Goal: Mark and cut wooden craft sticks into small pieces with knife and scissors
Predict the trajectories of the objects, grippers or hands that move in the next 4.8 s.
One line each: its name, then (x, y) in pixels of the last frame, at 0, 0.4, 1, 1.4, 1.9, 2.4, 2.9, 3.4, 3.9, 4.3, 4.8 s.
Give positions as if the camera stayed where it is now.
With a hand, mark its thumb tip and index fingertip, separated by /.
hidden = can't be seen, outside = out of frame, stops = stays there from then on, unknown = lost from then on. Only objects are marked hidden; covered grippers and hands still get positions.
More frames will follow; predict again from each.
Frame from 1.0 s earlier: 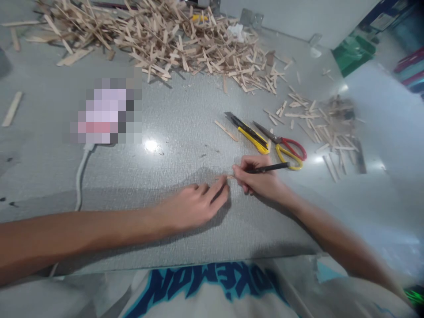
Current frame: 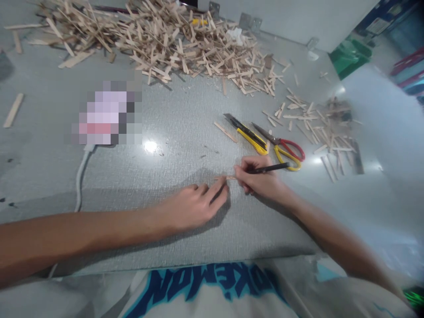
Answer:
black pen: (266, 169) (266, 169) (268, 167) (288, 136) hidden hidden hidden hidden (281, 116) stops
yellow and black utility knife: (250, 136) (250, 136) (250, 136) (250, 136) (250, 136) (256, 125) (253, 105) (263, 108) (296, 142) (275, 183) (275, 186)
left hand: (210, 198)/(224, 188) (209, 198)/(224, 187) (211, 198)/(225, 187) (215, 198)/(231, 182) (213, 199)/(228, 183) (217, 199)/(229, 182) (216, 198)/(226, 182) (216, 198)/(226, 183) (218, 201)/(228, 180) (219, 204)/(231, 182) (220, 207)/(232, 183)
right hand: (232, 168)/(244, 181) (231, 169)/(246, 180) (230, 168)/(246, 180) (297, 126)/(290, 120) (260, 123)/(259, 131) (260, 131)/(263, 122) (245, 107)/(252, 106) (243, 110)/(252, 102) (253, 141)/(254, 145) (237, 174)/(236, 177) (237, 175)/(237, 178)

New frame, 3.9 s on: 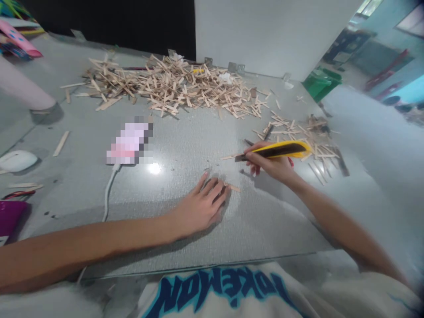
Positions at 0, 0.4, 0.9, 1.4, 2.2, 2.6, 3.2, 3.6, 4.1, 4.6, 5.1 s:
yellow and black utility knife: (277, 151) (268, 186) (268, 188) (267, 188) (267, 193) (269, 196) (271, 196) (272, 197) (273, 196) (269, 196) (267, 195)
left hand: (221, 208)/(229, 188) (222, 211)/(231, 190) (223, 214)/(233, 190) (224, 214)/(232, 191) (224, 214)/(238, 192) (222, 215)/(238, 193) (220, 218)/(239, 192) stops
right hand: (245, 153)/(247, 156) (236, 181)/(235, 184) (236, 182)/(236, 185) (235, 182)/(236, 186) (236, 183)/(236, 188) (237, 185)/(237, 189) (239, 184)/(239, 190) (239, 185)/(242, 192) (239, 185)/(241, 191) (238, 185)/(236, 187) (237, 185)/(234, 186)

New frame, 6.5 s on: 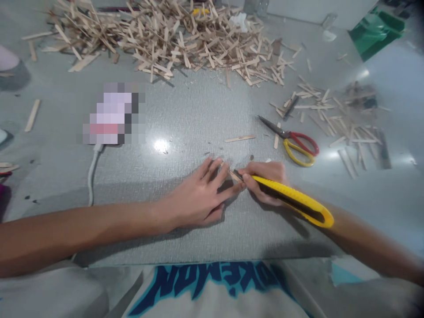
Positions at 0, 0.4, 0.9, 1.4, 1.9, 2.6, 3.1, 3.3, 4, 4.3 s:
yellow and black utility knife: (286, 196) (287, 199) (293, 198) (281, 191) (281, 190) (281, 189) (281, 192) (283, 192) (285, 194) (288, 193)
right hand: (245, 176)/(242, 182) (247, 176)/(241, 179) (251, 173)/(246, 178) (242, 175)/(236, 176) (242, 174)/(236, 175) (242, 173)/(236, 174) (242, 174)/(236, 175) (242, 175)/(237, 175) (245, 175)/(239, 178) (246, 176)/(241, 179)

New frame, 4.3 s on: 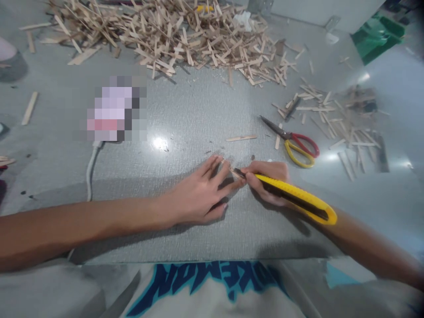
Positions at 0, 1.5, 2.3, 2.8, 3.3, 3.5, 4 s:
yellow and black utility knife: (289, 194) (273, 184) (273, 184) (263, 175) (269, 175) (262, 175) (261, 176)
small wooden craft stick: (237, 176) (225, 189) (225, 189) (226, 182) (225, 165) stops
left hand: (226, 205)/(245, 180) (214, 157)/(220, 159) (236, 119)/(236, 144) (212, 174)/(212, 177) (218, 163)/(213, 173) stops
right hand: (247, 176)/(242, 179) (300, 139)/(288, 148) (321, 101)/(311, 105) (254, 176)/(260, 178) (260, 180)/(259, 171) (262, 182)/(257, 176) (262, 183)/(257, 177)

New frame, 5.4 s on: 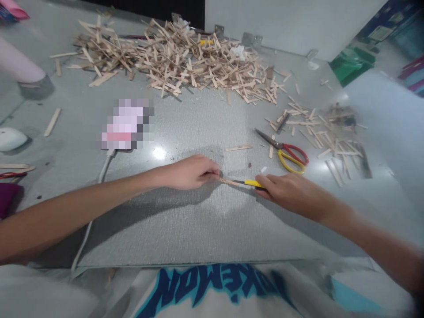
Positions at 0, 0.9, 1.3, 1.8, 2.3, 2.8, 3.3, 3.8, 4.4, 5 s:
yellow and black utility knife: (258, 185) (251, 184) (249, 186) (251, 187) (249, 193) (248, 193) (251, 188) (246, 196) (252, 182) (272, 174)
small wooden craft stick: (228, 181) (223, 179) (224, 177) (227, 178) (228, 176) (229, 176) (227, 175) (227, 176) (218, 159) (208, 159)
left hand: (217, 177)/(210, 186) (218, 176)/(207, 183) (219, 177)/(209, 183) (218, 177)/(209, 184) (218, 178)/(208, 184) (217, 178)/(209, 184) (215, 177)/(212, 183) (216, 178)/(209, 185) (230, 174)/(230, 158) (226, 168)/(215, 160)
right hand: (256, 189)/(263, 187) (256, 187)/(261, 191) (267, 190)/(260, 193) (260, 187)/(259, 188) (263, 193)/(257, 190) (260, 193)/(256, 191) (258, 186)/(256, 183) (256, 199)/(251, 196) (246, 187)/(250, 191) (272, 176)/(277, 187)

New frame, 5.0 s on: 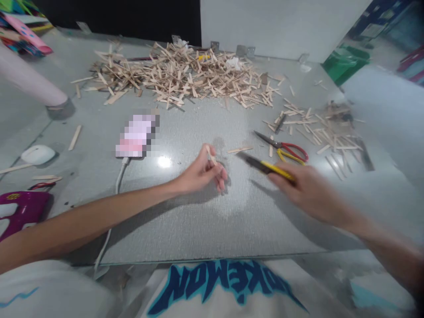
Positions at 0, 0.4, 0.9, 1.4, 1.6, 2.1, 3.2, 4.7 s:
yellow and black utility knife: (271, 170) (281, 177) (260, 181) (257, 182) (258, 182) (254, 179) (251, 172) (247, 172)
small wooden craft stick: (212, 160) (225, 166) (228, 168) (228, 171) (229, 171) (230, 172) (227, 168) (219, 153)
left hand: (228, 167)/(218, 162) (230, 164)/(230, 169) (223, 166)/(222, 175) (223, 169)/(222, 179) (223, 169)/(220, 179) (223, 169)/(217, 179) (221, 168)/(216, 177) (228, 169)/(227, 149)
right hand: (272, 172)/(279, 183) (282, 181)/(282, 185) (257, 188)/(261, 188) (255, 188)/(260, 187) (256, 189)/(261, 186) (258, 182)/(262, 183) (260, 173)/(256, 174) (243, 178)/(250, 184)

